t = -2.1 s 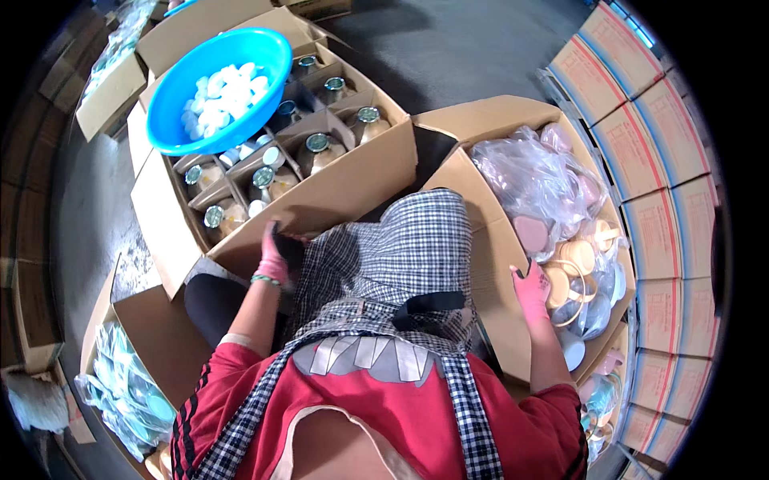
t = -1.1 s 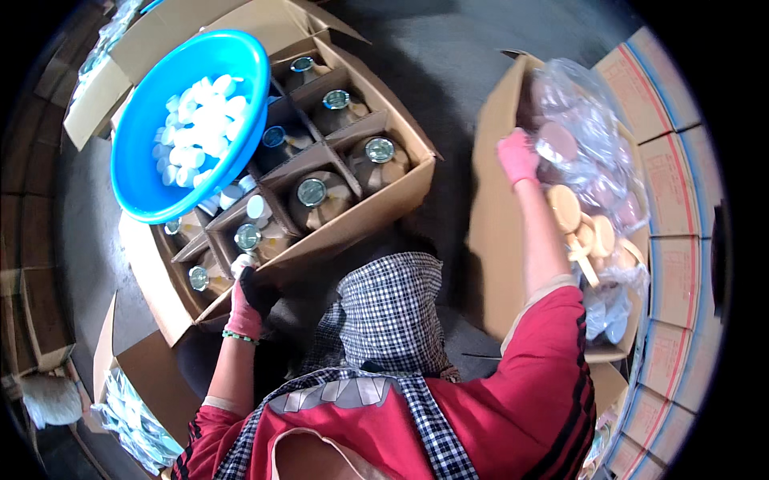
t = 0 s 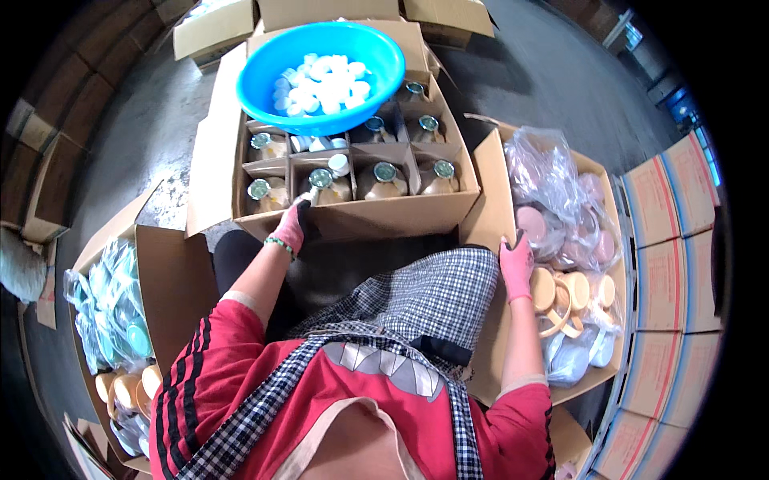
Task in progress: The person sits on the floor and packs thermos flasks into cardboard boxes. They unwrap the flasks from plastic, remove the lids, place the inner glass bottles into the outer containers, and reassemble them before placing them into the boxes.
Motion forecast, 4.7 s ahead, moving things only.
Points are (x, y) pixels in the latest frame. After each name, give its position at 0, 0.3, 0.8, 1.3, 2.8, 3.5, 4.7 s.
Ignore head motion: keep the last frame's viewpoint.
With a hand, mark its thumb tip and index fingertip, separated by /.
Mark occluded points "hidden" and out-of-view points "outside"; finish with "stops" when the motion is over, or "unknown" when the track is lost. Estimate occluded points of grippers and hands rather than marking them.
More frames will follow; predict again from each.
cardboard box of pink, orange and grey flasks: (550, 258) (540, 204) stops
blue plastic basin of caps: (321, 77) (321, 77) (310, 72) (289, 53) (305, 36) stops
white bottle cap: (339, 164) (339, 164) (339, 164) (339, 164) (345, 152) hidden (380, 171)
white bottle cap: (339, 143) (339, 143) (339, 143) (339, 143) (339, 143) (339, 143) (440, 156)
left hand: (308, 195)/(314, 197) (262, 139)/(274, 160) (264, 103)/(271, 102) (259, 59)/(265, 65) (273, 202)/(260, 191) (309, 215)/(302, 194) (333, 204)/(328, 176)
right hand: (506, 238)/(522, 232) (403, 222)/(412, 210) (302, 263)/(310, 249) (309, 263)/(312, 245) (353, 169)/(354, 142) (370, 173)/(380, 168) (440, 170)/(457, 154)

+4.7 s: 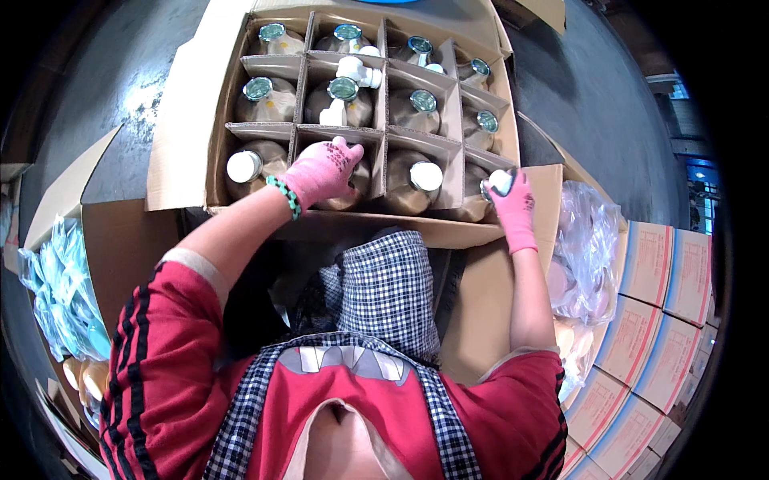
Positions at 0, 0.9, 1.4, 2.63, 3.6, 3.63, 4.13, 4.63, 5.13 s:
white bottle cap: (500, 181) (485, 184) (493, 193) stops
white bottle cap: (370, 78) (370, 78) (369, 77) hidden (423, 108) stops
white bottle cap: (351, 68) (351, 68) (351, 68) hidden (348, 90) (346, 93) (343, 94) stops
white bottle cap: (434, 70) (434, 70) (434, 70) (434, 70) (424, 74) (423, 73) (510, 109) (492, 117) (476, 123)
white bottle cap: (369, 52) (369, 52) (369, 52) (369, 52) (369, 52) (369, 52) (369, 52) (380, 56) (355, 35)
left hand: (351, 195)/(352, 155) (348, 127)/(332, 122) (265, 100)/(267, 78) (318, 91)/(327, 84) (349, 106)/(342, 81) (347, 108)/(343, 83) (351, 121)/(349, 94) (389, 73)/(373, 49) (361, 44)/(352, 30)
right hand: (487, 185)/(511, 173) (473, 174)/(494, 164) (372, 89)/(372, 74) (402, 117)/(409, 101) (415, 77)/(431, 74) (416, 77)/(431, 74) (497, 116)/(513, 104) (465, 122)/(475, 110) (473, 117)/(485, 119)

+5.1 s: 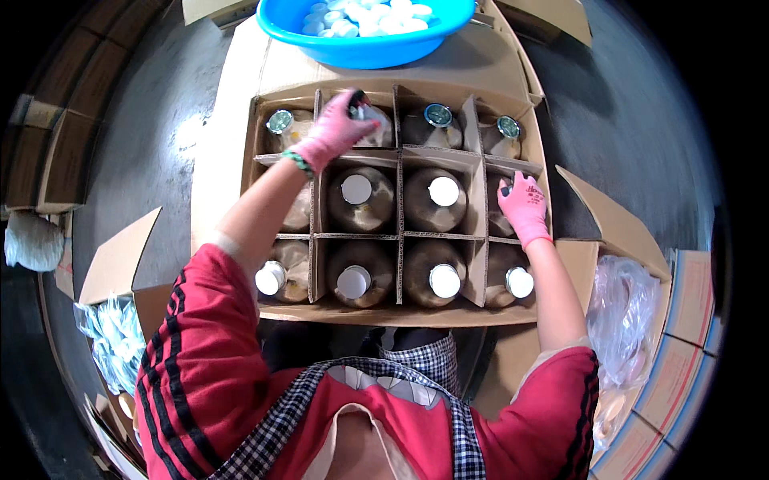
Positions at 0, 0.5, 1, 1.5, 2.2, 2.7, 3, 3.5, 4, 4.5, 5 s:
white bottle cap: (364, 114) (282, 118) stops
white bottle cap: hidden hidden hidden hidden hidden hidden (303, 125) (348, 105) (350, 107) (352, 109) (354, 111)
white bottle cap: hidden hidden hidden hidden hidden (346, 68) (379, 122) (430, 114) (433, 114) stops
left hand: (373, 121)/(362, 103) (290, 124)/(279, 99) (308, 118)/(294, 114) (359, 41)/(332, 45) (342, 96)/(347, 59) (324, 52)/(327, 32) (291, 122)/(310, 94) (359, 100)/(347, 92) (374, 123)/(372, 98) (386, 121)/(376, 109) (388, 301)/(391, 253)
right hand: (505, 183)/(518, 181) (506, 182)/(520, 179) (508, 185)/(524, 180) (507, 187)/(523, 180) (386, 67)/(396, 62) (357, 73)/(369, 54) (397, 94)/(397, 95) (434, 123)/(440, 99) (420, 113)/(433, 106) (422, 109)/(437, 100) (385, 20)/(407, 10)

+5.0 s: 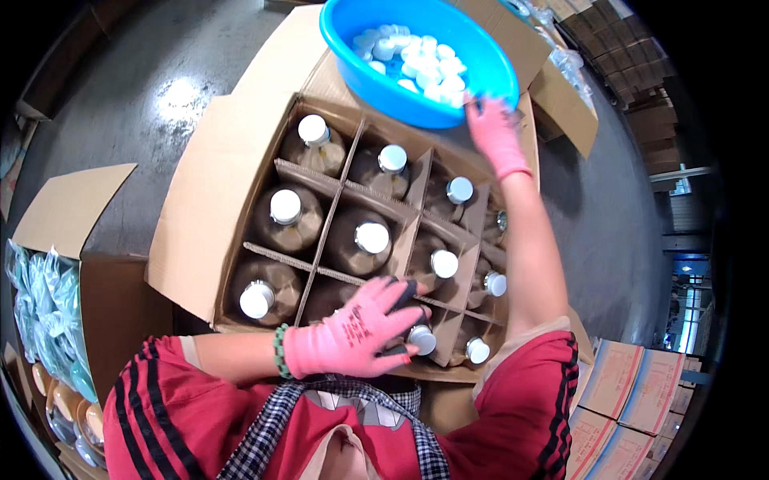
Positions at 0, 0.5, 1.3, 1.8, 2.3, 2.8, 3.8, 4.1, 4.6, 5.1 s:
blue plastic basin of caps: (418, 60) (423, 77) (436, 98) (430, 90) (447, 72) stops
white bottle cap: hidden hidden (524, 217) (517, 217) (510, 218) (507, 226) stops
teal thermos shell: hidden hidden hidden hidden hidden (95, 397) (95, 397) (106, 403) hidden outside
clear plastic bag: hidden hidden hidden hidden hidden (73, 384) (96, 368) (93, 386) hidden hidden
left hand: (405, 354)/(420, 315) (391, 331)/(404, 298) (384, 325)/(402, 287) (406, 105)/(404, 114) (350, 393)/(368, 357) (269, 364)/(255, 339) (117, 395)/(85, 367) (84, 397)/(82, 392) unknown
right hand: (470, 94)/(487, 94) (435, 134)/(442, 124) (517, 208)/(529, 206) (494, 205)/(507, 204) (494, 215)/(520, 209) (383, 392)/(395, 380) (386, 398)/(401, 385) (370, 404)/(388, 388) outside/(241, 469) outside/(423, 472)

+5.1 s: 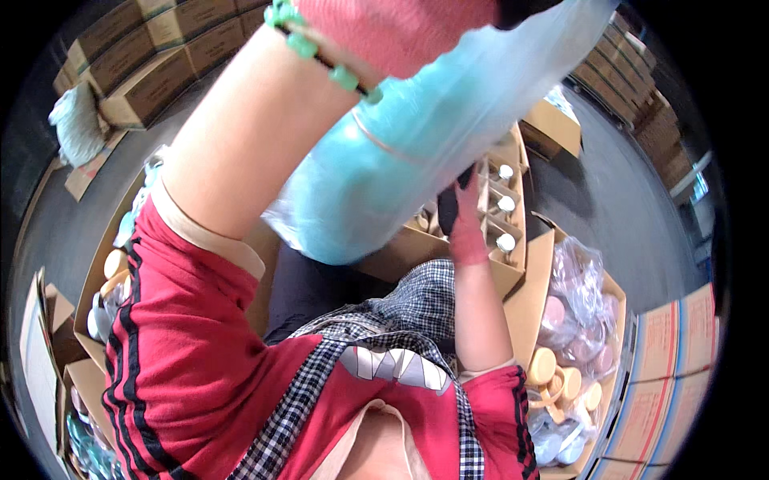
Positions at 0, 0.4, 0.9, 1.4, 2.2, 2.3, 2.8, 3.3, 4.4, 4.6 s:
teal thermos shell: (293, 232) (410, 238) (368, 227) (398, 225) (428, 267) (436, 278) (453, 301) (448, 284) (404, 242) (395, 250)
clear plastic bag: (288, 182) (421, 187) (368, 221) (376, 285) (385, 267) (408, 267) (404, 275) (389, 275) (356, 308) (347, 302)
round teal thermos base: hidden hidden hidden hidden hidden (342, 245) hidden hidden (431, 169) (416, 186)
right hand: (428, 170)/(460, 137) (426, 252)/(464, 213) (422, 247)/(402, 245) (403, 304)/(441, 256) (515, 305)/(535, 228) (521, 327)/(555, 266) (562, 305)/(543, 332) (567, 275)/(565, 287) (385, 302)/(398, 295) (375, 317)/(389, 302)

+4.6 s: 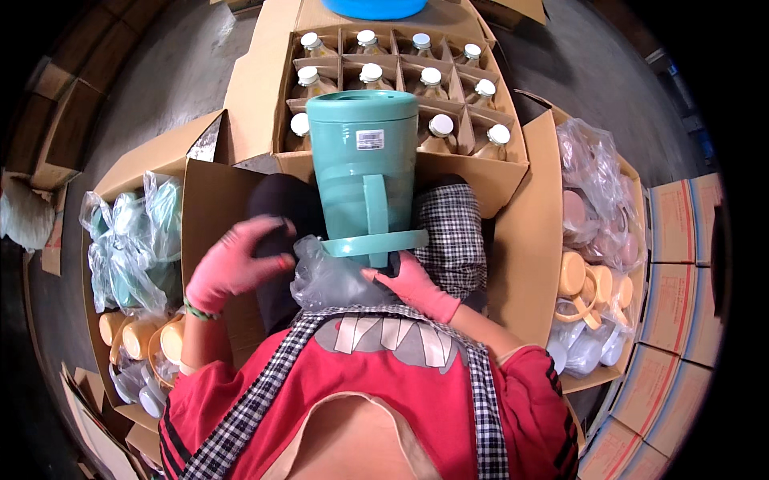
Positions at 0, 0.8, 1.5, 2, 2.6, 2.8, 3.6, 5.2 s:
round teal thermos base: (363, 102) (363, 99) (354, 92) (372, 67) (340, 49) (267, 36) (285, 84) (250, 144)
silvered glass inner bottle: (437, 140) (437, 140) (437, 140) (437, 140) (437, 140) (437, 140) (445, 146) (351, 114)
left hand: (291, 258)/(291, 233) (355, 121)/(355, 85) (298, 64)/(314, 64) (352, 127)/(352, 64) (354, 119)/(288, 74) (246, 73)/(246, 60) (259, 107)/(272, 95) (299, 117)/(303, 105)
right hand: (366, 278)/(379, 249) (428, 83)/(409, 95) (406, 79)/(399, 75) (476, 39)/(436, 23) (373, 58)/(349, 87) (463, 44)/(440, 64) (428, 135)/(438, 118) (385, 127)/(380, 97)

